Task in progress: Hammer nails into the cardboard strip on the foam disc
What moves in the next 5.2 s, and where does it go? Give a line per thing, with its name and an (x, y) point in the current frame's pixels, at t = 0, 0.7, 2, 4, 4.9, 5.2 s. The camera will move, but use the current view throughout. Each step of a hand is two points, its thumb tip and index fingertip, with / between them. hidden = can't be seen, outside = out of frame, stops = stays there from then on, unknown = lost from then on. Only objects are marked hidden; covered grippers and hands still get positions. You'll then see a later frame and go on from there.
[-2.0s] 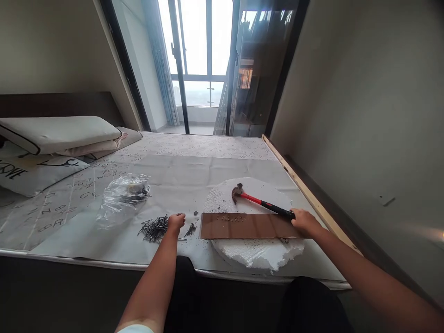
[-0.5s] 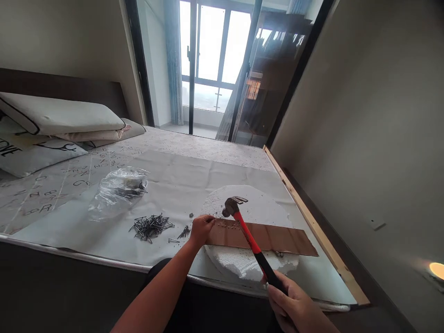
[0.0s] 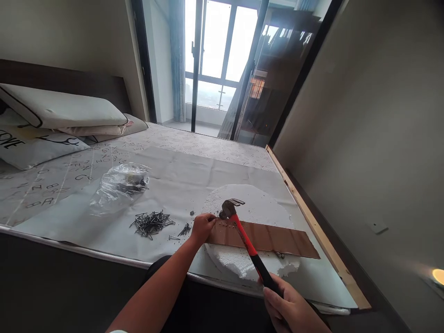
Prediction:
claw hammer with red and black handle: (250, 246) (248, 240) (239, 244) (258, 253) stops
left hand: (215, 220)/(219, 220) (216, 220)/(219, 222) (214, 223)/(218, 226) (178, 229)/(175, 230) (219, 220)/(221, 220) (220, 221)/(221, 221)
right hand: (263, 286)/(254, 287) (259, 275)/(254, 280) (246, 274)/(245, 277) (265, 294)/(264, 300) (266, 294)/(261, 293) (267, 295)/(262, 295)

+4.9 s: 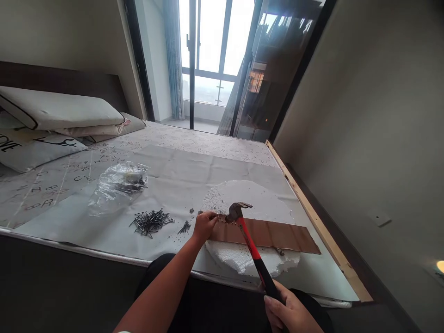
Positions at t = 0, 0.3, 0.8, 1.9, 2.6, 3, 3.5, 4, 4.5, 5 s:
claw hammer with red and black handle: (253, 251) (252, 251) (251, 251) (247, 236) (245, 236) (238, 241) (244, 249) (260, 248) (259, 249) (255, 248)
small dark nail: hidden hidden hidden hidden hidden hidden hidden (184, 216) (221, 218) (221, 218)
left hand: (217, 217)/(219, 217) (218, 218)/(219, 218) (217, 217)/(220, 218) (217, 220)/(221, 220) (215, 223)/(221, 223) (188, 209)/(191, 205) unknown
right hand: (263, 292)/(259, 290) (263, 293)/(259, 292) (262, 294)/(256, 293) (252, 274)/(252, 271) (250, 275)/(249, 275) (243, 279)/(243, 278) (251, 286)/(247, 279) (267, 285)/(264, 284) (268, 289)/(261, 282) (264, 288)/(257, 282)

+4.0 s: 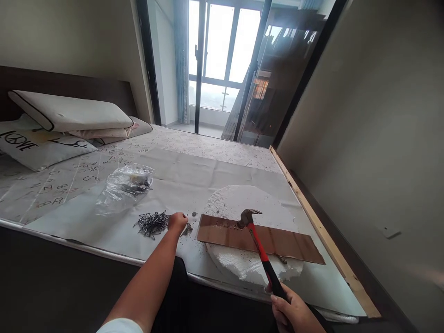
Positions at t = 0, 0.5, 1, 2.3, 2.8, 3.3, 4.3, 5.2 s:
claw hammer with red and black handle: (263, 254) (262, 255) (257, 253) (248, 249) (242, 254) (256, 258) (266, 256) (261, 251)
small dark nail: (187, 218) (225, 222) (224, 222) (223, 226) hidden hidden hidden hidden
left hand: (190, 218)/(189, 219) (224, 223)/(226, 223) (223, 223)/(226, 224) (220, 228)/(225, 229) (186, 212)/(190, 210) (189, 228)/(185, 227) (227, 221)/(229, 221) (228, 223)/(230, 224)
right hand: (270, 291)/(266, 291) (270, 296)/(263, 289) (266, 294)/(260, 289) (255, 288)/(251, 285) (247, 287)/(246, 287) (264, 300)/(259, 294) (274, 296)/(265, 288) (271, 291)/(262, 282)

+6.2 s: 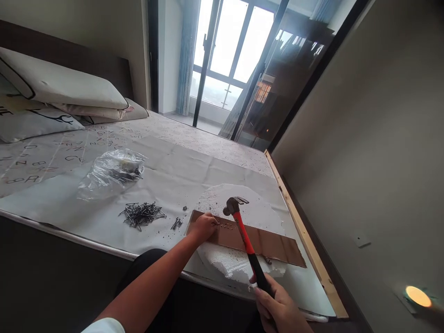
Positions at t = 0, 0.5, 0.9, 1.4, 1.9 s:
claw hammer with red and black handle: (248, 246) (245, 257) (247, 261) (254, 257) (257, 256)
small dark nail: hidden hidden hidden (215, 213) (223, 220)
left hand: (216, 225)/(220, 226) (178, 214)/(177, 215) unknown
right hand: (252, 283)/(247, 284) (249, 296)/(244, 294) (251, 296)/(247, 296) (260, 295)/(252, 291) (266, 296)/(256, 289)

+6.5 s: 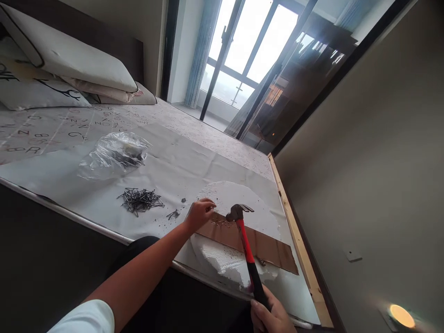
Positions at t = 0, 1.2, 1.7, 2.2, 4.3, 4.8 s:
small dark nail: (215, 207) (222, 215) (227, 222) (225, 223) hidden hidden
small dark nail: hidden hidden hidden hidden (186, 192) (229, 222)
left hand: (210, 210)/(215, 210) (220, 216)/(222, 217) (224, 225)/(227, 226) (224, 225)/(227, 226) (188, 199)/(189, 197) (229, 225)/(230, 227)

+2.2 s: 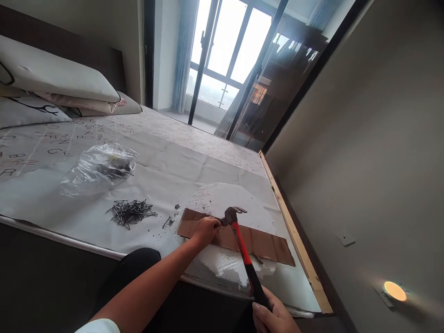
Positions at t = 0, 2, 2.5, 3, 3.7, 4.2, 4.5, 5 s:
small dark nail: hidden (179, 198) (224, 223) (224, 224) (222, 224) hidden hidden hidden
left hand: (219, 226)/(222, 227) (180, 205)/(182, 203) (224, 226)/(225, 228) (224, 226)/(225, 228) (222, 228)/(225, 231) (181, 195)/(184, 192) (171, 205)/(173, 202) (180, 210)/(181, 207)

